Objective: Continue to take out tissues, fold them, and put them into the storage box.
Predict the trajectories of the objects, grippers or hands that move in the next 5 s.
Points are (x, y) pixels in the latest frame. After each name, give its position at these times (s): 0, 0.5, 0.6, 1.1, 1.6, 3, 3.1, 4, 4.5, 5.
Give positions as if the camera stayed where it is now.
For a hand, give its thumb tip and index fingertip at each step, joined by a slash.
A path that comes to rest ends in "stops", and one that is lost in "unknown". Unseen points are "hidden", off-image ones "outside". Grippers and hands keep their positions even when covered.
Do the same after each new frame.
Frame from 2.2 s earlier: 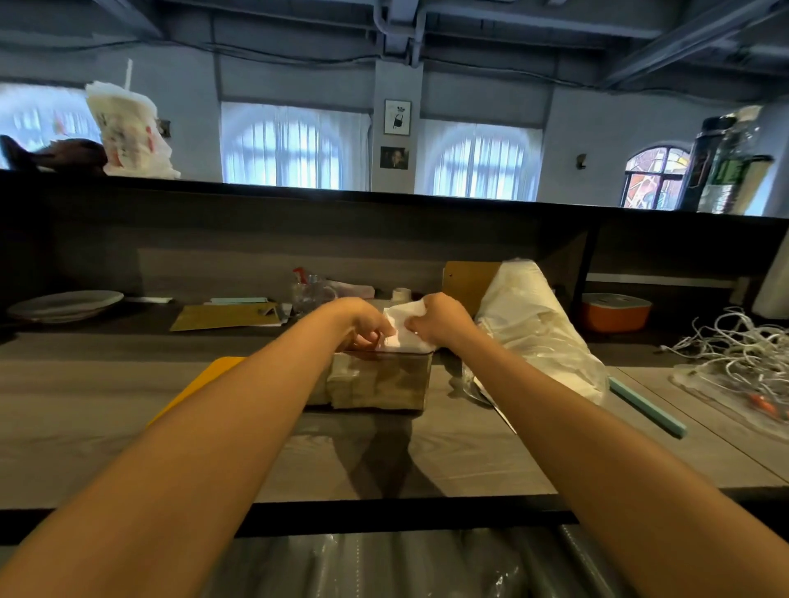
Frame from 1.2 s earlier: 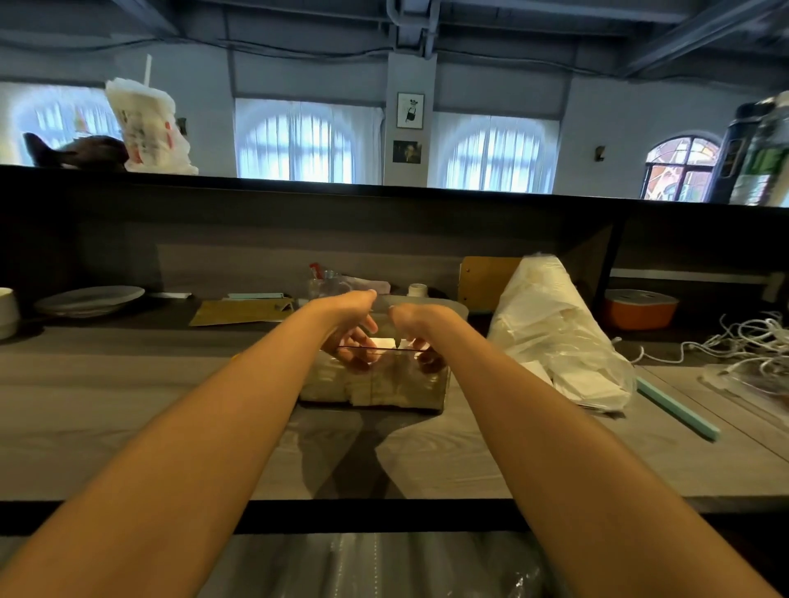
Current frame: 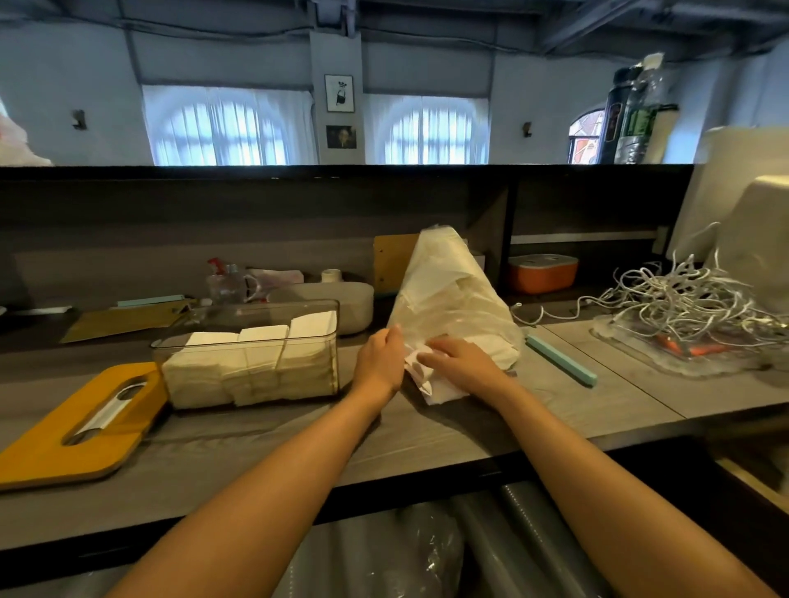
bunch of loose white tissues: (438, 377) (452, 364) (455, 348) (418, 314) (416, 323) (407, 340) (416, 335) (426, 325) (422, 336) (400, 346)
left hand: (396, 320)/(409, 343) (383, 316)/(404, 339) (385, 313)/(405, 336) (390, 298)/(404, 309) (390, 315)/(398, 322) (399, 323)/(417, 331) (400, 312)/(428, 323) (413, 342)/(419, 334) (408, 350)/(413, 340) (393, 316)/(411, 329)
right hand: (416, 351)/(421, 348) (437, 340)/(443, 357) (444, 324)/(442, 336) (411, 303)/(413, 305) (430, 303)/(431, 300) (454, 286)/(442, 296) (439, 292)/(429, 311) (469, 287)/(476, 279) (467, 288)/(467, 281) (434, 293)/(407, 337)

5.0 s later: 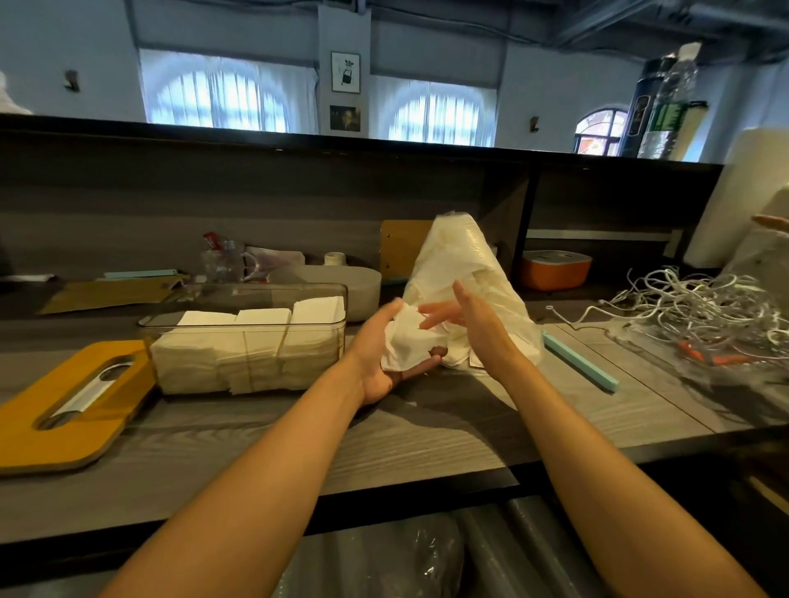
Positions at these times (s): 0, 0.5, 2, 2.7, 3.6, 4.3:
bunch of loose white tissues: (413, 338) (423, 321) (408, 339) (423, 324) (426, 341) (412, 328)
left hand: (405, 305)/(422, 320) (429, 328)/(423, 309) (389, 303)/(415, 318) (427, 328)/(434, 318) (404, 298)/(434, 312) (385, 295)/(419, 294)
right hand: (451, 282)/(419, 328) (445, 290)/(443, 297) (454, 286)/(454, 270) (448, 287)/(452, 267) (422, 311)/(420, 323) (456, 328)/(457, 335)

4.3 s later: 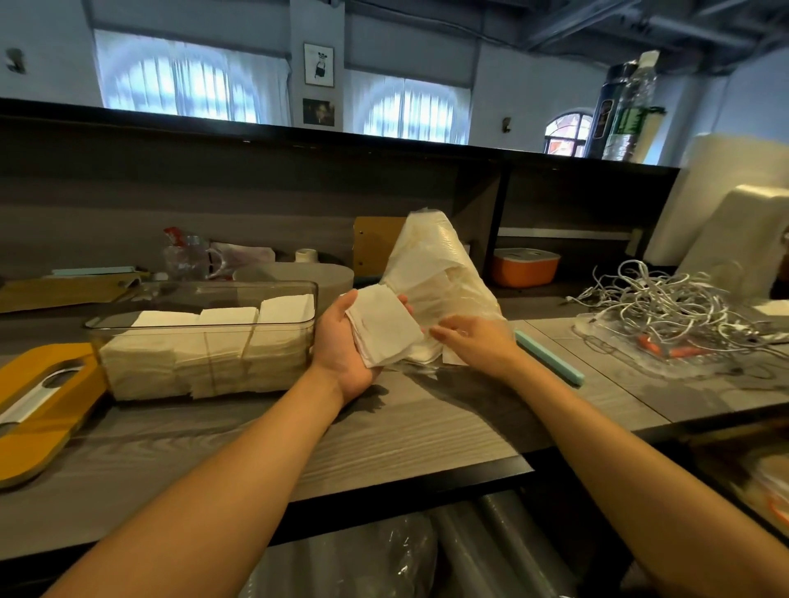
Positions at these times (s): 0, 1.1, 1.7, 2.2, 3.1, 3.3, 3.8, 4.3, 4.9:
bunch of loose white tissues: (385, 325) (384, 336) (389, 328) (401, 336) (400, 337) (397, 334) (389, 328) (374, 324) (374, 323)
left hand: (357, 292)/(392, 292) (367, 286)/(398, 301) (377, 285)/(403, 300) (389, 313)/(408, 311) (401, 303)/(413, 313) (385, 309)/(397, 309) (396, 297)/(400, 305) (360, 298)/(379, 298) (353, 295)/(368, 295)
right hand: (429, 325)/(430, 332) (459, 293)/(452, 303) (399, 303)/(393, 320) (415, 304)/(412, 307) (400, 319)/(414, 286) (404, 320)/(414, 284) (400, 316)/(398, 311) (456, 312)/(445, 338) (406, 350)/(412, 347)

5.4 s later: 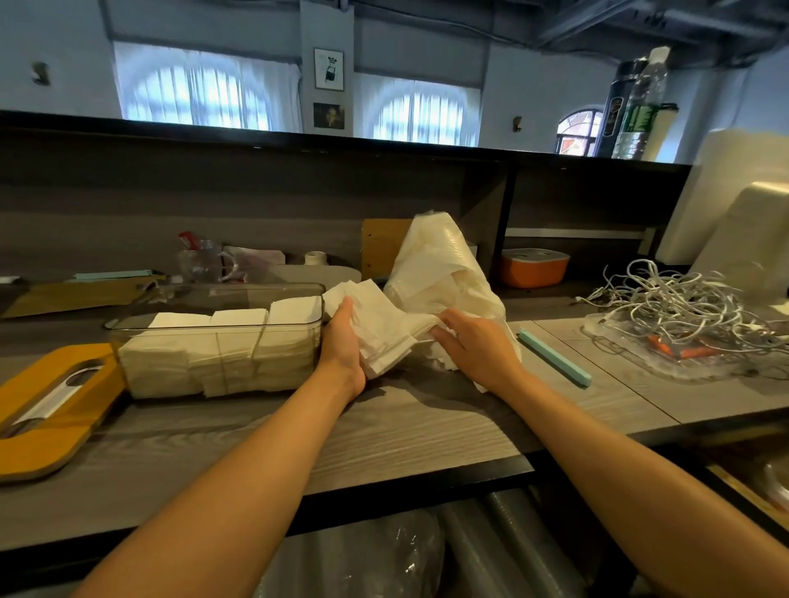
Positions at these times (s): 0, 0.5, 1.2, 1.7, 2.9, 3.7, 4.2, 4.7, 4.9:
bunch of loose white tissues: (380, 325) (385, 327) (394, 323) (397, 323) (386, 327) (414, 339) (397, 326) (408, 330) (401, 331)
left hand: (349, 296)/(365, 296) (360, 299)/(388, 303) (386, 293)/(393, 302) (382, 305)/(387, 305) (380, 308)/(393, 311) (419, 315)/(421, 322) (392, 318)/(393, 316) (395, 315)/(401, 319) (360, 288)/(406, 320)
right hand: (433, 323)/(435, 324) (457, 257)/(450, 269) (415, 311)/(412, 327) (410, 315)/(413, 319) (437, 293)/(433, 301) (447, 263)/(436, 274) (396, 287)/(403, 273) (417, 278)/(429, 272) (419, 258)/(426, 256)

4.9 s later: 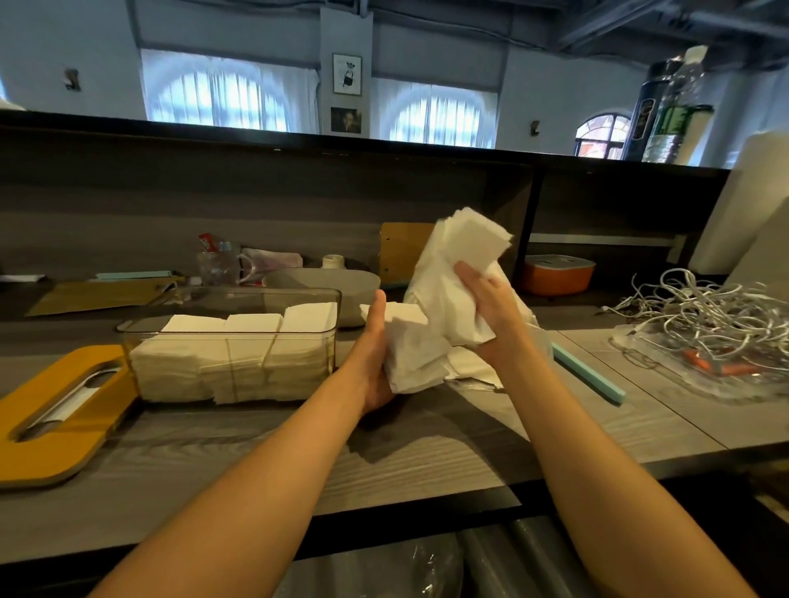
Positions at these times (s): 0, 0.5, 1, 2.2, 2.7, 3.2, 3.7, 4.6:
bunch of loose white tissues: (423, 339) (436, 354) (414, 337) (444, 356) (423, 386) (428, 391) (427, 395) (441, 402)
left hand: (382, 294)/(428, 327) (443, 361)/(447, 354) (415, 316)/(417, 318) (418, 359)/(415, 339) (379, 335)/(385, 344) (391, 343)/(392, 339) (393, 343)/(395, 348) (405, 350)/(410, 350)
right hand: (444, 265)/(450, 262) (470, 273)/(475, 273) (421, 301)/(411, 313) (458, 353)/(481, 328) (438, 361)/(460, 331) (448, 342)/(444, 359) (448, 342)/(446, 345) (465, 349)/(448, 358)

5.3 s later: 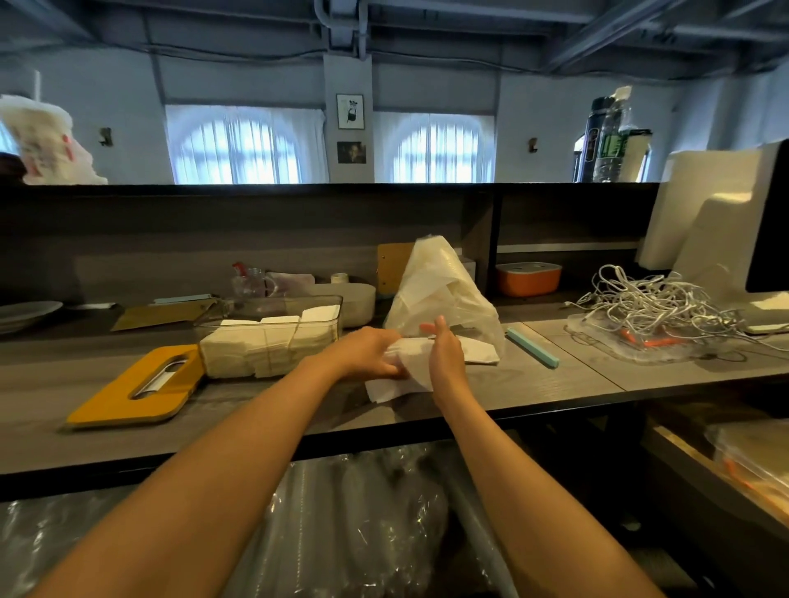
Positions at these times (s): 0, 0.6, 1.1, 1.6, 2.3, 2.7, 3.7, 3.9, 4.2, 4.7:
bunch of loose white tissues: (408, 366) (406, 354) (377, 341) (395, 358) (401, 361) (406, 362) (405, 367) (405, 366) (405, 366) (367, 337)
left hand: (407, 375)/(412, 351) (411, 333)/(408, 346) (376, 323)/(371, 329) (382, 336)/(371, 324) (373, 329)/(385, 330) (375, 323)/(383, 323) (370, 330)/(370, 323) (375, 331)/(380, 331) (378, 316)/(382, 351) (371, 305)/(362, 328)
right hand: (441, 316)/(416, 326) (427, 317)/(422, 323) (385, 359)/(377, 341) (411, 324)/(426, 321) (419, 328)/(414, 331) (434, 325)/(431, 326) (413, 333)/(403, 337) (416, 330)/(410, 328) (418, 313)/(405, 334) (379, 340)/(374, 334)

